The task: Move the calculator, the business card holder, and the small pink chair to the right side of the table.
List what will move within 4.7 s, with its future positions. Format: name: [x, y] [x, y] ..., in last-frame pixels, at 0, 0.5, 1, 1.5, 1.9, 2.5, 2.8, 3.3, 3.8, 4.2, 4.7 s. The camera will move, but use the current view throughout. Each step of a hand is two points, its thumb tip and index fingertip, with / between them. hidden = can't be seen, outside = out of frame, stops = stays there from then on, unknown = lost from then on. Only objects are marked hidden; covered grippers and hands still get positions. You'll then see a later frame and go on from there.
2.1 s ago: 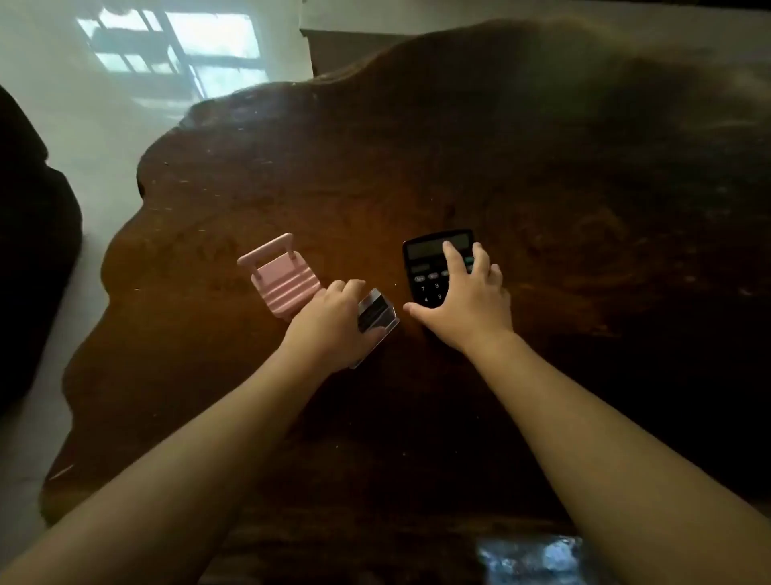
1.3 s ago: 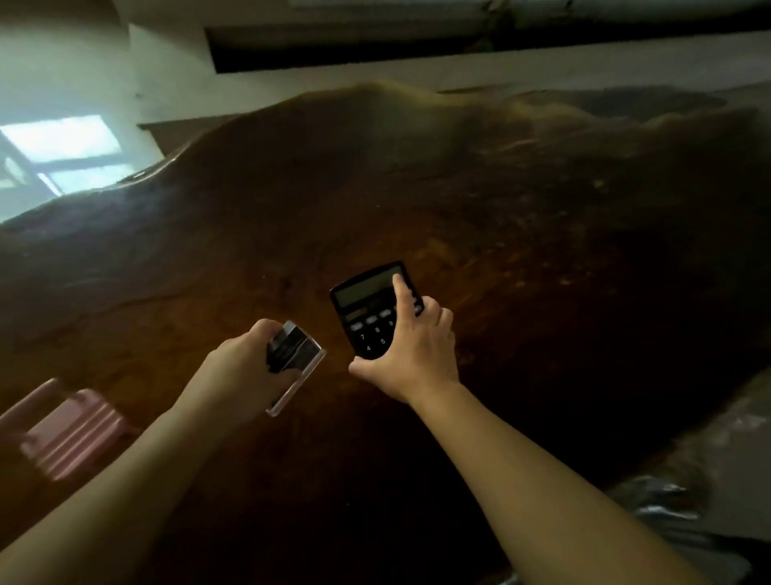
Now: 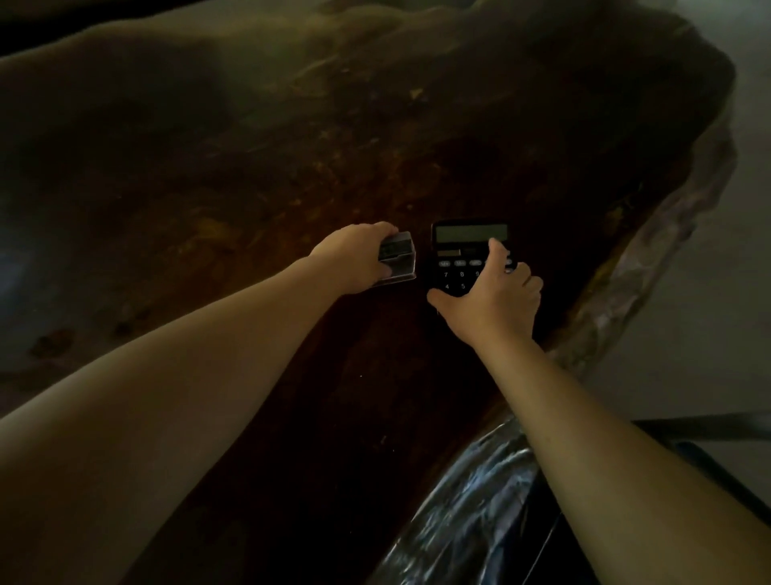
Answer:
black calculator: [471, 257] [469, 278] stops
small pink chair: outside outside outside outside outside outside [45, 351] [285, 258] [288, 264] stops
left hand: [386, 267]/[395, 224] [339, 303]/[310, 231] [13, 501]/outside outside outside outside outside [107, 455]/[38, 381] [109, 459]/[57, 386] outside unknown
right hand: [431, 291]/[498, 243] [410, 299]/[483, 247] [43, 494]/[90, 357] outside outside outside outside/[21, 342] [246, 286]/[279, 249] [250, 295]/[294, 247] [235, 492]/[286, 384] unknown

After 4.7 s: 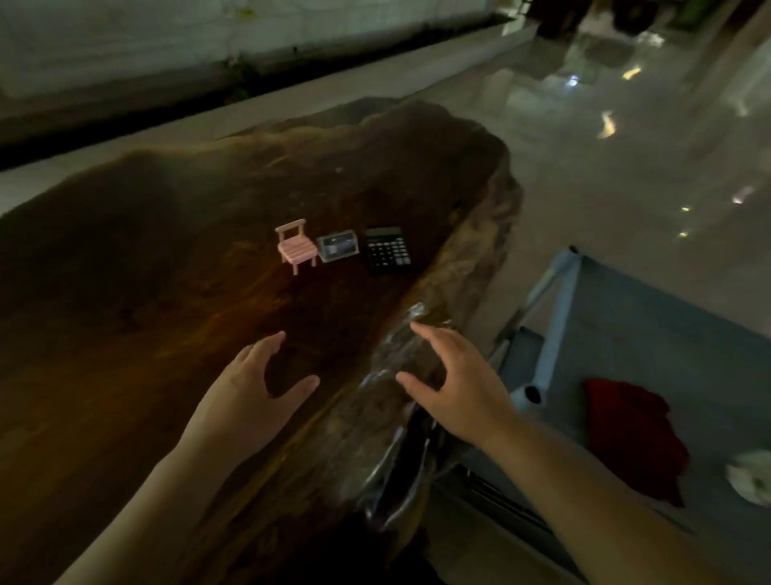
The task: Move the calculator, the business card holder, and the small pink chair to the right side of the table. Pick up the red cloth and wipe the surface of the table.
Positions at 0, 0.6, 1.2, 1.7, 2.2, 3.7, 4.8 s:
red cloth: [635, 437] [635, 437] [629, 438] [635, 437] [585, 397] [57, 415] [142, 369]
left hand: [319, 381]/[287, 328] [604, 414]/[564, 365] [633, 407]/[597, 400] [657, 399]/[634, 394] [572, 385]/[572, 355] outside outside
right hand: [402, 371]/[413, 318] [659, 434]/[673, 405] [666, 430]/[681, 420] [659, 422]/[660, 417] [635, 399]/[603, 378] [44, 389]/[52, 374] [84, 394]/[102, 355]

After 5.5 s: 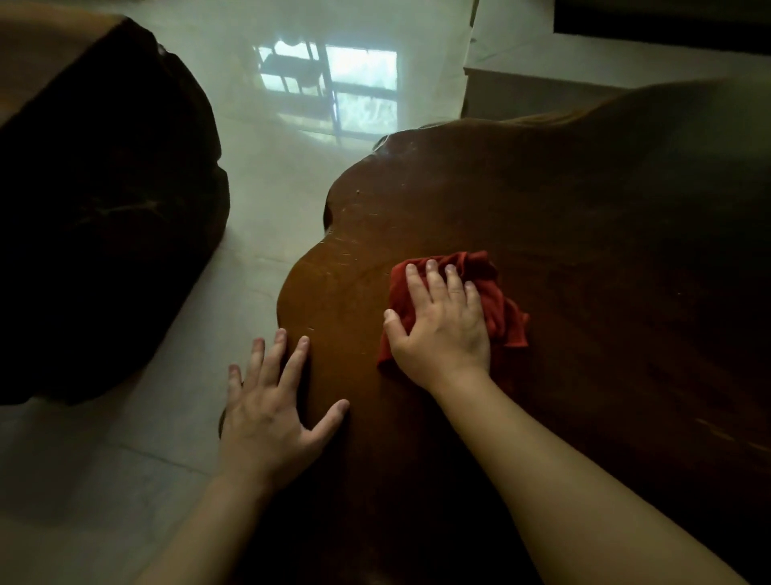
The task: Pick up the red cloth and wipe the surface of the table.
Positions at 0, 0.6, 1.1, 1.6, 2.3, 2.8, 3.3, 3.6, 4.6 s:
red cloth: [455, 308] [433, 295] [708, 345] outside [560, 503] [297, 478] [565, 572] outside outside
left hand: [345, 400]/[302, 331] [368, 375]/[337, 309] [556, 381]/[529, 311] [680, 447]/[635, 357] [349, 474]/[318, 397] [197, 523]/[185, 446] [404, 584]/[394, 482] outside/[566, 552] outside
right hand: [389, 308]/[415, 261] [378, 301]/[392, 255] [649, 326]/[670, 291] outside [484, 473]/[517, 413] [218, 522]/[231, 441] [497, 579]/[501, 494] outside outside

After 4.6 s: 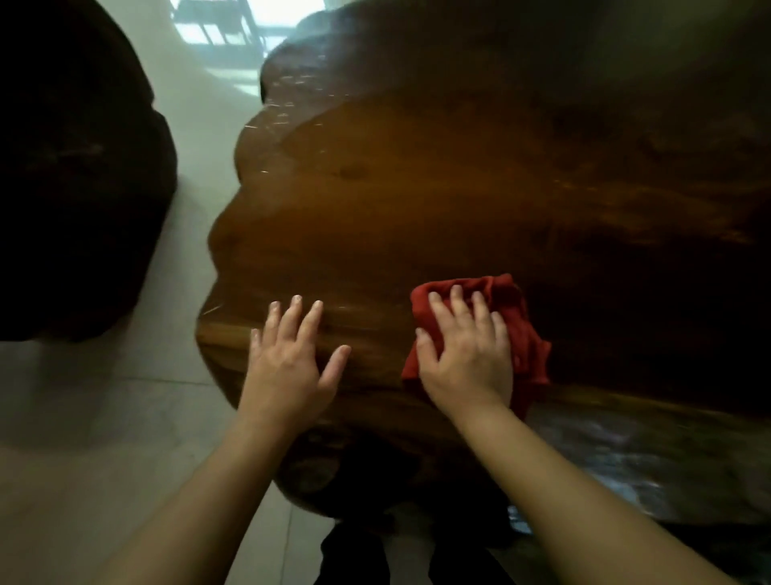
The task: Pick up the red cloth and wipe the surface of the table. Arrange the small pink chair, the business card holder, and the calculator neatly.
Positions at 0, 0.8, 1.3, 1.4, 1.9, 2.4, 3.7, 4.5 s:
red cloth: [478, 341] [265, 337] [676, 350] [689, 355] [603, 288] [454, 276] hidden [467, 254]
left hand: [346, 344]/[318, 297] [213, 328]/[188, 288] [458, 310]/[430, 248] [491, 317]/[462, 250] [467, 309]/[435, 250] [398, 278]/[378, 240] outside outside
right hand: [421, 330]/[435, 293] [278, 300]/[276, 271] [719, 326]/[740, 299] [724, 330]/[745, 308] [590, 260]/[608, 241] [423, 261]/[446, 229] outside outside

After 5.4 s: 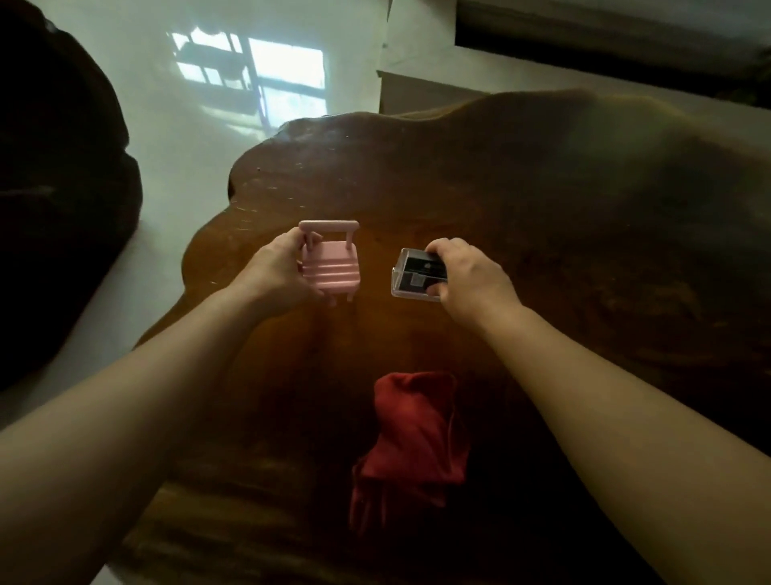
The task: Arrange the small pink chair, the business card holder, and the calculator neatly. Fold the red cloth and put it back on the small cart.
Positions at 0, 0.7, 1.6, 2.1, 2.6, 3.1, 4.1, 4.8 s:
black calculator: outside outside outside outside outside [746, 395] [494, 280] [494, 288]
clear business card holder: [422, 275] [408, 293] stops
left hand: [333, 297]/[327, 239] [344, 300]/[290, 219] outside outside outside [665, 422]/[637, 340] [376, 372]/[339, 315] [395, 399]/[400, 345]
right hand: [435, 285]/[429, 247] [423, 307]/[425, 252] outside outside outside [697, 418]/outside [452, 316]/[504, 291] [431, 390]/[443, 357]

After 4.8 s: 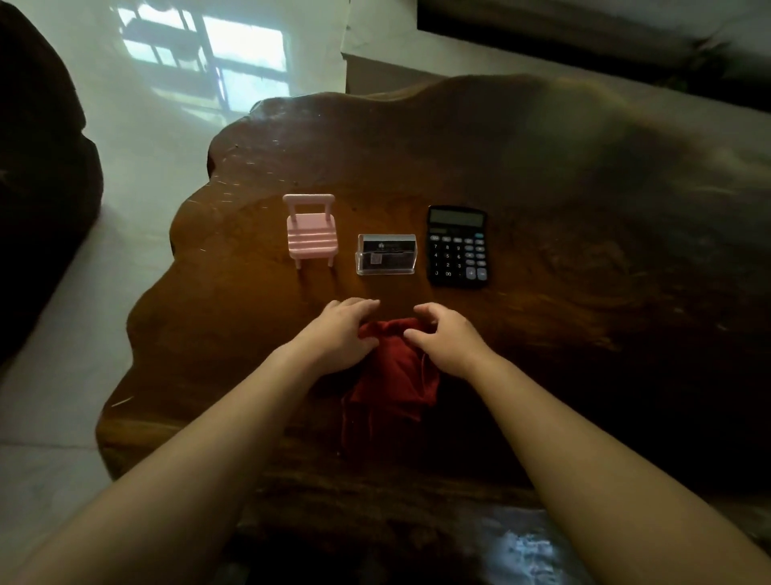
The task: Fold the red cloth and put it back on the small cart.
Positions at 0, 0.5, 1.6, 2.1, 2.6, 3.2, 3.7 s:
red cloth: [392, 376] [385, 402] outside hidden hidden outside outside
left hand: [376, 339]/[378, 296] [376, 372]/[386, 353] [408, 449]/[435, 439] unknown
right hand: [406, 331]/[415, 305] [409, 357]/[405, 357] outside/[621, 565] unknown

